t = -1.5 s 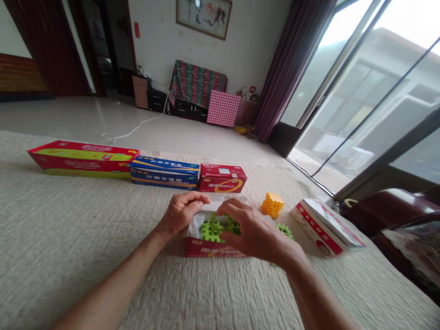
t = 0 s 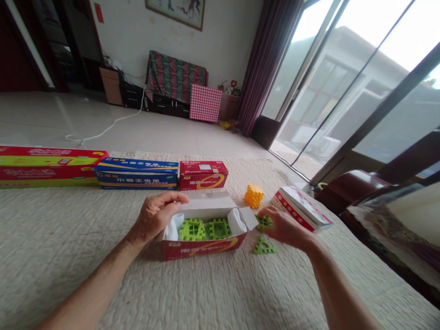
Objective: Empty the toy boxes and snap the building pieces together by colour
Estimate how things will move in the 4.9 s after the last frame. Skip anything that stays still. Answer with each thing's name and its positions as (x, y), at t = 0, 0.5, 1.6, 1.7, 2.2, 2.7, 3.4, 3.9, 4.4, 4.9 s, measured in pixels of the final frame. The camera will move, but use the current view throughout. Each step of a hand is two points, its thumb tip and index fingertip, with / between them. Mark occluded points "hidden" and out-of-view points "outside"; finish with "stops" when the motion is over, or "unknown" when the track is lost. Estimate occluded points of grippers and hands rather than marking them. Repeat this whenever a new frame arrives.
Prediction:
green square lattice piece: (265, 222) (225, 216) (217, 227) (217, 227) (217, 227) (217, 227) hidden hidden hidden hidden
green square lattice piece: hidden hidden (264, 222) (264, 222) (265, 226) (262, 211) (223, 223) (218, 226) stops
green square piece with arched hole: hidden hidden hidden hidden hidden hidden hidden hidden (263, 224) (263, 210)
right hand: (267, 228)/(258, 220) (233, 225)/(220, 213) (273, 220)/(264, 215) (276, 227)/(263, 218) (269, 230)/(257, 222) (263, 218)/(259, 205) (228, 228)/(218, 216) (248, 211)/(240, 204) (269, 230)/(258, 221) (263, 216)/(258, 203)

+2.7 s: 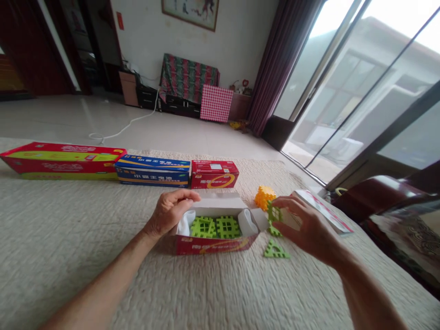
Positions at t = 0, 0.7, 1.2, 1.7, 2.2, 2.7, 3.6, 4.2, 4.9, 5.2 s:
green square lattice piece: (274, 214) (234, 223) (229, 225) (229, 225) (229, 225) (229, 225) (229, 225) (229, 225) hidden hidden
green square piece with arched hole: hidden hidden hidden (274, 227) (275, 213) (209, 219) (204, 225) stops
solid green square piece: hidden hidden hidden hidden (276, 230) (276, 230) (276, 230) (257, 226) (231, 220) (234, 220)
right hand: (275, 221)/(272, 207) (239, 229)/(229, 216) (260, 213)/(251, 205) (281, 234)/(269, 224) (275, 219)/(270, 205) (214, 227)/(203, 213) (282, 222)/(266, 211) unknown

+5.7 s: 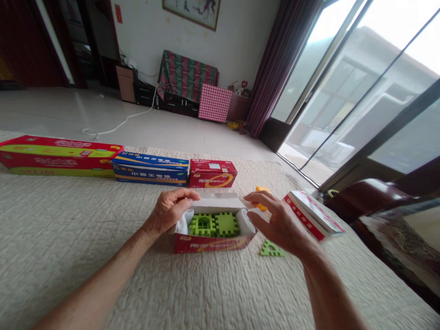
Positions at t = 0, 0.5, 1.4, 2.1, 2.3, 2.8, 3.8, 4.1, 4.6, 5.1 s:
red cardboard box with yellow swirl: (213, 233) (211, 234) (212, 231) (210, 231) (214, 230) (214, 232) (214, 239) stops
green triangle piece: (271, 249) (271, 248) (225, 217) (214, 220) (214, 220) (214, 220) (214, 220) (214, 220) hidden hidden
left hand: (191, 199)/(197, 199) (191, 200)/(196, 199) (191, 199)/(198, 199) (190, 199)/(198, 199) (187, 195)/(194, 194) (161, 213)/(162, 202) (183, 213)/(180, 193) (184, 214)/(182, 193) (183, 218)/(179, 213) (185, 222)/(189, 215)
right hand: (252, 212)/(245, 201) (279, 258)/(264, 242) (230, 224)/(225, 214) (225, 215)/(219, 208) (261, 203)/(260, 193) (272, 233)/(269, 217) (252, 226)/(246, 216) (252, 227)/(256, 205) (254, 228)/(250, 212) (245, 226)/(244, 216)

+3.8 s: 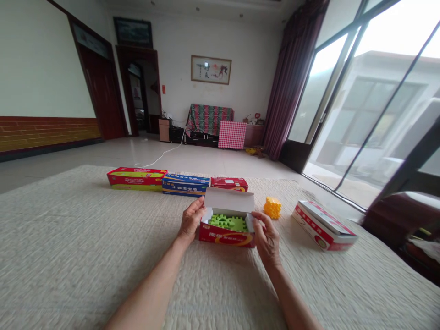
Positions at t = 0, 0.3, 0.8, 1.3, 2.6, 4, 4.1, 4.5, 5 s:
left hand: (207, 208)/(204, 197) (207, 208)/(205, 197) (207, 209)/(204, 208) (208, 210)/(210, 207) (209, 211)/(210, 205) (209, 213)/(212, 212) stops
right hand: (256, 220)/(253, 214) (256, 221)/(259, 205) (254, 216)/(253, 209) (250, 218)/(250, 213) (250, 220)/(248, 218) (243, 226)/(239, 224) (244, 226)/(239, 225) (244, 226)/(239, 226) (245, 232)/(241, 225)

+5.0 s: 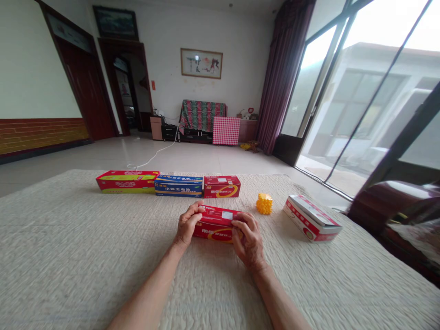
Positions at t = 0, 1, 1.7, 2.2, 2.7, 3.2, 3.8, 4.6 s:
red cardboard box with yellow swirl: (215, 225) (218, 222) (234, 199) (268, 177) (261, 186) stops
white and red cardboard box: (311, 218) (311, 218) (311, 218) (311, 218) (311, 218) (297, 228) (262, 250) (218, 286)
left hand: (200, 214)/(204, 213) (203, 215)/(210, 211) (221, 204)/(231, 195) (258, 177)/(265, 171) (255, 186)/(258, 187) (262, 192)/(265, 195) (244, 243)/(253, 218) (208, 265)/(212, 247)
right hand: (237, 230)/(233, 224) (231, 220)/(231, 217) (254, 206)/(244, 194) (282, 178)/(276, 170) (270, 186)/(265, 185) unknown

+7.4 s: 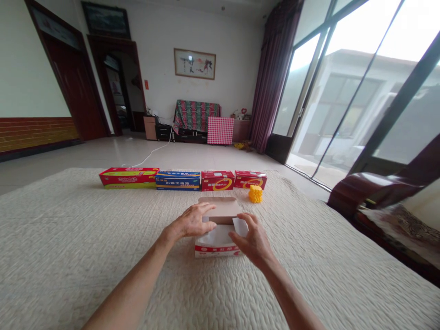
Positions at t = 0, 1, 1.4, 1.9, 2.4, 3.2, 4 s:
white and red cardboard box: (219, 237) (222, 239) (223, 234) (221, 214) stops
left hand: (213, 224)/(216, 206) (198, 222)/(206, 215) (203, 216)/(205, 223) (207, 194)/(208, 200) (204, 193)/(207, 200) (201, 194)/(206, 197) (201, 193)/(205, 197)
right hand: (235, 232)/(237, 216) (248, 225)/(249, 231) (249, 225)/(245, 228) (244, 204)/(240, 204) (246, 206)/(241, 203) (261, 193)/(250, 183) (258, 185)/(252, 177)

